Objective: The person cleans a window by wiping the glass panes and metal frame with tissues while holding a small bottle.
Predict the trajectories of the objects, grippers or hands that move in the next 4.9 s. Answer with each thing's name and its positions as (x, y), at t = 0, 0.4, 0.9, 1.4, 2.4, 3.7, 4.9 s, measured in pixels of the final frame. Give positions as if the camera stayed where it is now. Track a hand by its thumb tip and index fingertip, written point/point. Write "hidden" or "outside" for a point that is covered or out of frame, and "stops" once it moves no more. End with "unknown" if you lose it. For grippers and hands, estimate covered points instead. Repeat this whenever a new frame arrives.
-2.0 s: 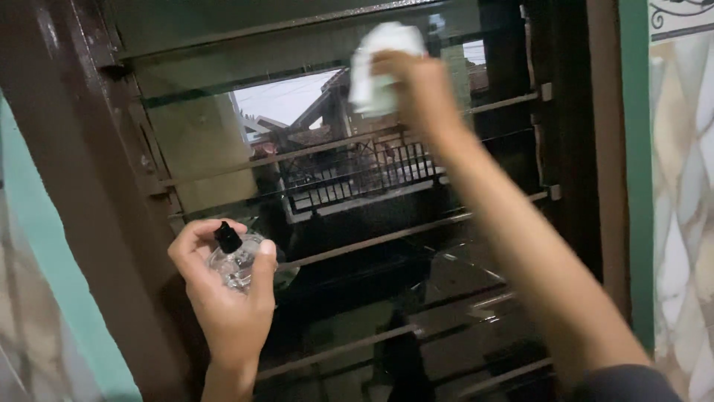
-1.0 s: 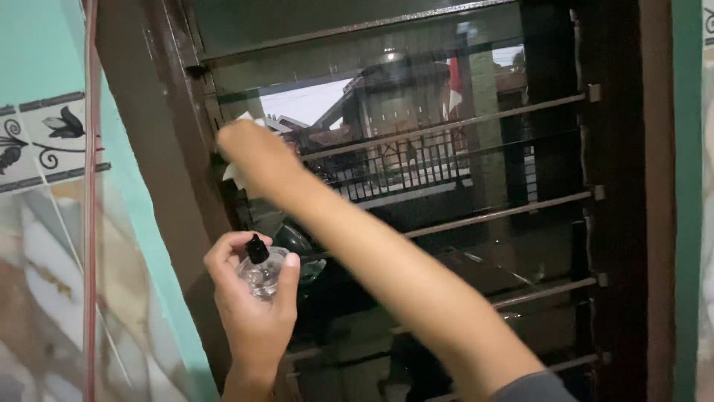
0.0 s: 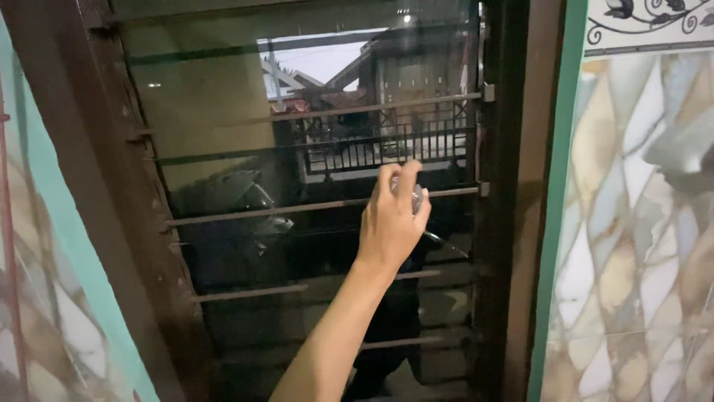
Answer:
small clear spray bottle with black nozzle: (409, 195) (305, 227) (156, 270) (158, 263) (212, 254) (162, 276) (172, 287)
white tissue: (440, 95) (437, 118) (432, 145) (312, 155) (406, 124) (426, 148) (445, 142)
left hand: (426, 194)/(418, 165) (317, 218)/(297, 198) (180, 259)/(140, 242) (184, 254)/(144, 238) (237, 244)/(200, 231) (189, 266)/(150, 252) (196, 277)/(162, 265)
right hand: (539, 107)/(526, 93) (428, 150)/(421, 140) (436, 158)/(445, 150) (337, 171)/(336, 162) (429, 145)/(407, 120) (435, 173)/(426, 173) (435, 158)/(451, 160)

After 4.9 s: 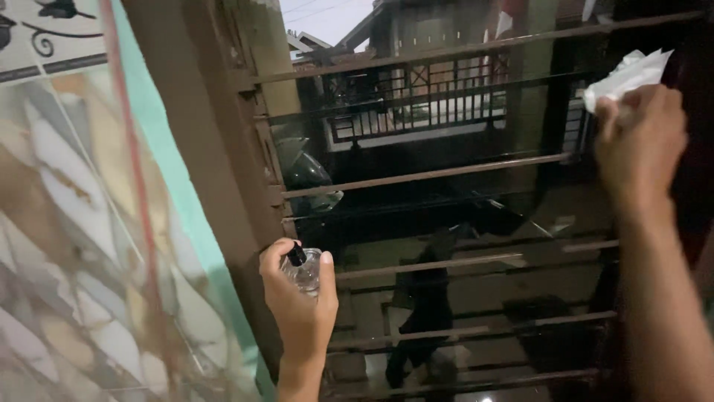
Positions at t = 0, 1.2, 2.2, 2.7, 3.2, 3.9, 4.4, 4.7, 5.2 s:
small clear spray bottle with black nozzle: (303, 270) (335, 264) (275, 303) (314, 297) (410, 306) (297, 346) (385, 323) (411, 311) (475, 302)
white tissue: (627, 80) (627, 53) (312, 168) (599, 109) (546, 115) (323, 149) (461, 266) (494, 275) (511, 285)
left hand: (326, 257)/(289, 245) (361, 254)/(322, 239) (303, 289)/(258, 276) (345, 285)/(304, 271) (431, 294)/(391, 285) (325, 328)/(280, 309) (413, 324)/(401, 303) (431, 299)/(412, 284) (508, 299)/(481, 284)
right hand: (609, 102)/(632, 103) (638, 89)/(624, 55) (330, 186)/(325, 176) (605, 121)/(603, 118) (565, 128)/(567, 127) (330, 159)/(319, 142) (485, 252)/(467, 241) (501, 256)/(488, 239) (518, 267)/(500, 255)

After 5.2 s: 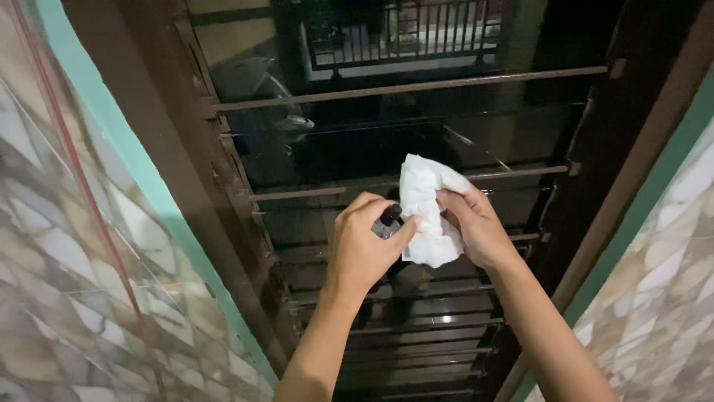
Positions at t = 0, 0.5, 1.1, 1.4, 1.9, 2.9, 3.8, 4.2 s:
small clear spray bottle with black nozzle: (387, 222) (371, 217) (368, 230) (371, 228) (432, 188) (311, 226) (244, 251) (272, 246)
white tissue: (428, 210) (425, 202) (418, 241) (419, 246) (574, 315) (614, 252) (355, 155) (462, 126)
left hand: (416, 220)/(395, 206) (394, 211)/(381, 203) (396, 238)/(383, 215) (398, 234)/(383, 205) (455, 191)/(450, 165) (324, 212)/(301, 202) (266, 240)/(233, 231) (294, 234)/(261, 226)
right hand: (441, 195)/(429, 184) (437, 209)/(429, 192) (457, 225)/(431, 229) (437, 239)/(433, 219) (593, 319)/(579, 312) (636, 268)/(637, 263) (353, 188)/(349, 159) (430, 146)/(450, 117)

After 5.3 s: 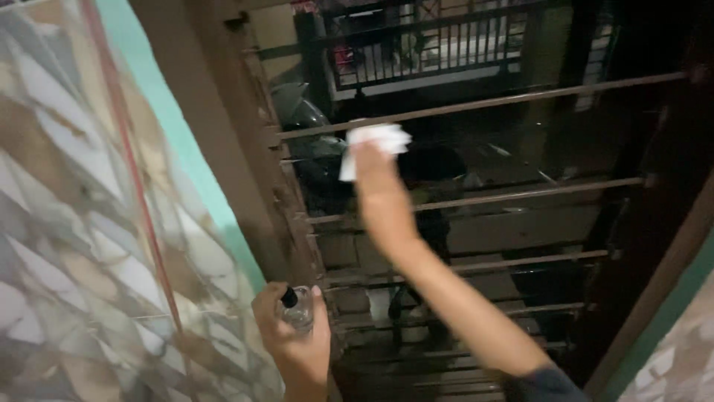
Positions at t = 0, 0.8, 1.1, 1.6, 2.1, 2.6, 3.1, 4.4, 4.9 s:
small clear spray bottle with black nozzle: (297, 309) (357, 267) (343, 278) (324, 300) (358, 290) (348, 300) (307, 313) (359, 309) (337, 317)
white tissue: (373, 147) (650, 126) (547, 172) (342, 201) (617, 167) (551, 211) (520, 222) (594, 199) (548, 212)
left hand: (314, 292)/(283, 288) (376, 257)/(350, 249) (359, 264)/(332, 256) (341, 286)/(313, 280) (376, 276)/(348, 268) (367, 287)/(337, 280) (328, 298)/(298, 292) (376, 295)/(349, 288) (357, 304)/(326, 298)
right hand: (371, 182)/(362, 147) (626, 179)/(630, 132) (538, 208)/(531, 175) (352, 222)/(342, 212) (624, 189)/(604, 176) (546, 240)/(536, 215) (505, 249)/(498, 226) (596, 223)/(580, 199) (540, 247)/(529, 211)

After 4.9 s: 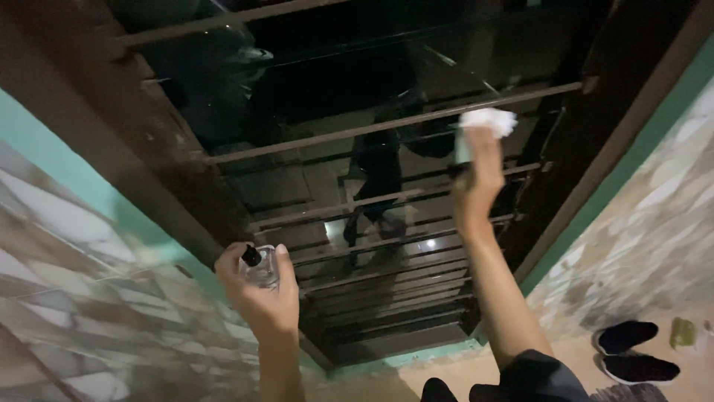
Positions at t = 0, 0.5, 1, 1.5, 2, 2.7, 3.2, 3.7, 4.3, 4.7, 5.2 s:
small clear spray bottle with black nozzle: (259, 266) (237, 266) (278, 252) (270, 267) (253, 274) (282, 250) (279, 256) (253, 278) (234, 293) (219, 290) (277, 258)
white tissue: (483, 128) (444, 145) (281, 187) (551, 143) (324, 159) (321, 165) (402, 144) (311, 182) (483, 156) (256, 200) (496, 131)
left hand: (280, 249)/(244, 246) (259, 249)/(226, 247) (297, 239)/(260, 233) (289, 252)/(257, 249) (274, 260)/(243, 256) (302, 241)/(269, 233) (299, 244)/(265, 238) (275, 263)/(244, 262) (255, 274)/(218, 274) (243, 274)/(206, 270) (299, 246)/(263, 238)
right hand: (474, 167)/(463, 129) (428, 173)/(423, 149) (299, 219)/(281, 202) (537, 163)/(532, 140) (337, 182)/(322, 167) (341, 192)/(323, 174) (399, 166)/(387, 145) (327, 206)/(314, 191) (485, 170)/(478, 157) (264, 223)/(256, 208) (490, 162)/(484, 145)

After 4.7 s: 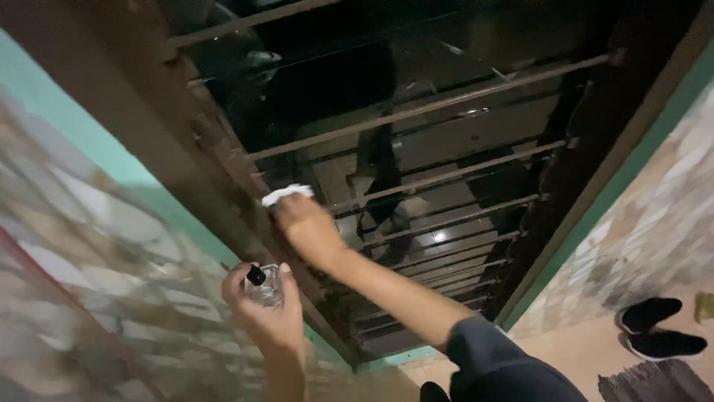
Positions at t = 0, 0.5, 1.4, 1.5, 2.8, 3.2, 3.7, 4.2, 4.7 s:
small clear spray bottle with black nozzle: (263, 286) (316, 251) (301, 273) (290, 278) (349, 240) (367, 240) (304, 271) (259, 292) (330, 257)
white tissue: (287, 198) (522, 111) (490, 179) (463, 186) (491, 173) (541, 163) (422, 195) (302, 226) (484, 173)
left hand: (283, 269)/(250, 267) (336, 238)/(301, 233) (318, 258)/(285, 256) (307, 264)/(275, 262) (367, 229)/(337, 223) (385, 228)/(356, 223) (324, 257)/(291, 253) (279, 276)/(244, 272) (350, 245)/(320, 238)
right hand: (296, 219)/(288, 205) (517, 142)/(510, 126) (480, 198)/(477, 175) (454, 208)/(449, 183) (498, 196)/(484, 178) (546, 191)/(538, 159) (427, 228)/(412, 196) (320, 247)/(298, 230) (494, 203)/(475, 178)

